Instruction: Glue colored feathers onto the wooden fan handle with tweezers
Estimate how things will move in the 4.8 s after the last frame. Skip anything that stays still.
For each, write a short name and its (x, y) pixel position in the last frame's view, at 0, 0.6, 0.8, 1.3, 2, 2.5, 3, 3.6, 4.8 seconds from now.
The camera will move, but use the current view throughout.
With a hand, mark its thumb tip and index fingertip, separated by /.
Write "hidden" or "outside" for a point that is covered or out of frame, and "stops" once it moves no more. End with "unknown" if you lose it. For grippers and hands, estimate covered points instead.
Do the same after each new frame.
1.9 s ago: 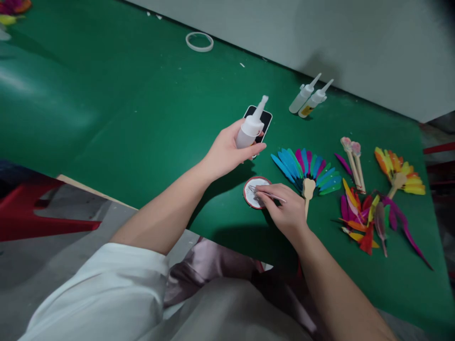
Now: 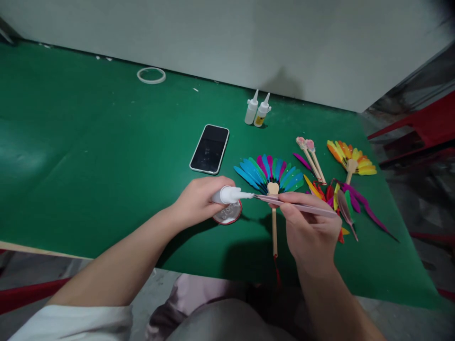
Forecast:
white glue bottle with yellow label: (227, 195) (227, 195) (228, 195) (228, 197) (227, 192) (204, 157) (244, 128) (243, 133) (246, 133)
pink tweezers: (296, 206) (294, 210) (292, 212) (298, 205) (301, 204) (396, 189) (329, 153) (300, 164) (300, 165)
left hand: (228, 198)/(233, 193) (227, 198)/(233, 192) (227, 198)/(233, 191) (226, 198)/(232, 191) (224, 195)/(230, 187) (211, 163)/(214, 155) (250, 138)/(246, 126) (247, 144)/(240, 112) (270, 165)/(276, 167)
right hand: (279, 202)/(281, 199) (280, 207)/(278, 202) (277, 209)/(276, 205) (281, 201)/(283, 196) (286, 200)/(288, 197) (375, 180)/(384, 178) (316, 150)/(312, 151) (290, 163)/(285, 168) (288, 166)/(283, 168)

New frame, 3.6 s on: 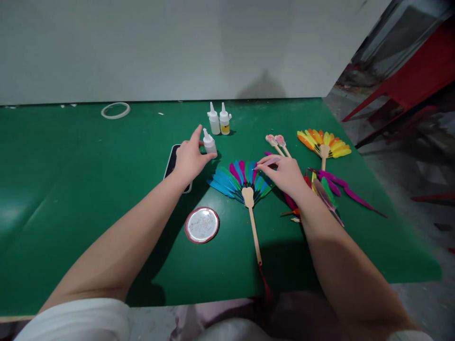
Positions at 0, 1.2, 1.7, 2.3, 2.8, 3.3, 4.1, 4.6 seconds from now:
white glue bottle with yellow label: (210, 145) (210, 146) (210, 146) (210, 146) (210, 146) (217, 146) (161, 214) (175, 228)
pink tweezers: (269, 163) (269, 164) (285, 153) (288, 152) (285, 154) (283, 156) (235, 203) (231, 215)
left hand: (217, 155)/(202, 126) (242, 170)/(251, 170) (242, 167)/(251, 168) (198, 164)/(181, 139) (175, 141)/(185, 150) (219, 155)/(208, 122) (142, 207)/(167, 204) (146, 229)/(178, 218)
right hand: (259, 164)/(256, 170) (258, 167)/(255, 170) (272, 154)/(271, 152) (276, 153)/(274, 151) (273, 155)/(272, 153) (271, 158)/(271, 157) (224, 206)/(224, 209) (217, 217)/(213, 222)

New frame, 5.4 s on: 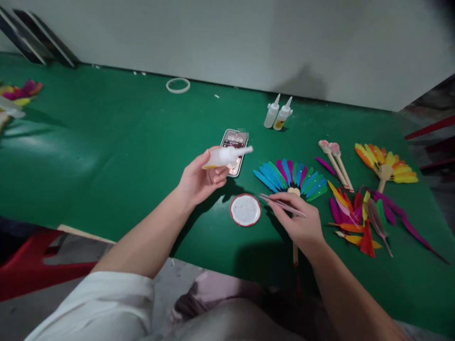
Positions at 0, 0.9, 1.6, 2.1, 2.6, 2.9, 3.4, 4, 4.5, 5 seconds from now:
white glue bottle with yellow label: (223, 157) (230, 154) (229, 153) (225, 151) (236, 174) (247, 196) (248, 197) stops
pink tweezers: (284, 206) (266, 210) (264, 209) (264, 208) (289, 204) (359, 214) (336, 212) stops
left hand: (211, 148)/(225, 155) (219, 147)/(236, 157) (218, 147)/(235, 156) (214, 145)/(232, 151) (237, 185)/(236, 167) (255, 211)/(247, 190) (254, 211)/(248, 191) (253, 212)/(249, 192) (252, 212)/(249, 192) (249, 211)/(248, 193)
right hand: (272, 204)/(270, 200) (257, 206)/(252, 207) (255, 206)/(250, 206) (256, 207)/(251, 206) (279, 203)/(276, 198) (331, 204)/(340, 200) (310, 207)/(314, 203) (309, 207)/(315, 203) (313, 204)/(322, 201) (309, 206)/(319, 201)

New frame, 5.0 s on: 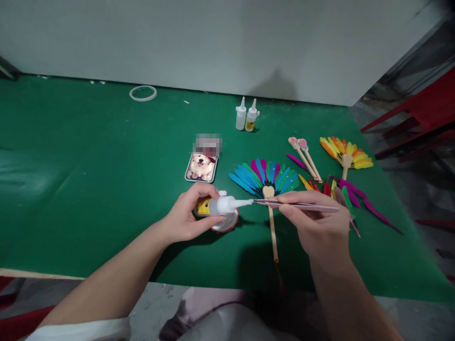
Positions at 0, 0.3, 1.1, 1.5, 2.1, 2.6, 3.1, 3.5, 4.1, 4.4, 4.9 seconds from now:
pink tweezers: (297, 206) (296, 205) (299, 209) (302, 207) (306, 203) (300, 207) (303, 206) (301, 210) (299, 208) stops
right hand: (275, 205)/(279, 199) (277, 205)/(282, 200) (279, 210)/(280, 211) (282, 207)/(282, 205) (286, 202)/(288, 199) (279, 208)/(279, 204) (280, 207)/(282, 203) (282, 211)/(281, 207) (277, 209)/(277, 207) (280, 206)/(283, 203) (280, 211)/(281, 208)

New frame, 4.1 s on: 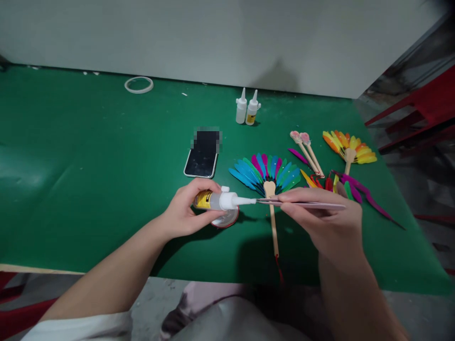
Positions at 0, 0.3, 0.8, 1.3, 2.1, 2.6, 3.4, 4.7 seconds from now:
white glue bottle with yellow label: (219, 201) (219, 201) (218, 203) (218, 201) (217, 200) (216, 199) (184, 161) (238, 134)
pink tweezers: (302, 204) (303, 203) (301, 204) (298, 210) (298, 210) (297, 210) (328, 174) (290, 159)
left hand: (223, 213)/(219, 193) (222, 213)/(219, 193) (220, 209)/(217, 197) (220, 205)/(217, 196) (219, 204)/(216, 194) (219, 202)/(215, 195) (183, 173)/(186, 156) (254, 130)/(254, 101)
right hand: (279, 205)/(280, 202) (282, 202)/(286, 198) (282, 206)/(283, 203) (279, 214)/(280, 210) (281, 214)/(282, 211) (277, 215)/(274, 210) (313, 172)/(310, 170) (278, 160)/(275, 161)

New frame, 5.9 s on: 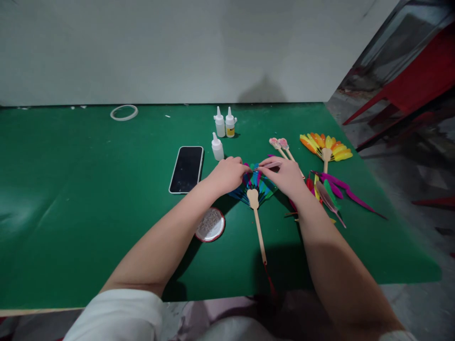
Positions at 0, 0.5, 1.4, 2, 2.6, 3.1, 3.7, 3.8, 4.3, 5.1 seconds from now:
pink tweezers: (269, 166) (279, 160) (276, 185) (233, 223) (232, 225) (233, 223) (234, 217) (236, 217) (240, 213) (289, 191)
left hand: (242, 171)/(251, 172) (243, 168)/(252, 167) (198, 141)/(190, 144) (193, 146)/(187, 138) (194, 147)/(188, 139) (191, 146)/(181, 147) (218, 222)/(224, 217) (218, 221)/(222, 219) (211, 219)/(221, 220) (227, 155)/(201, 134)
right hand: (260, 168)/(258, 168) (267, 159)/(268, 159) (261, 187)/(261, 181) (224, 227)/(219, 227) (222, 228)/(220, 230) (222, 226)/(221, 227) (225, 219)/(221, 221) (224, 220)/(222, 222) (229, 213)/(227, 216) (286, 189)/(283, 186)

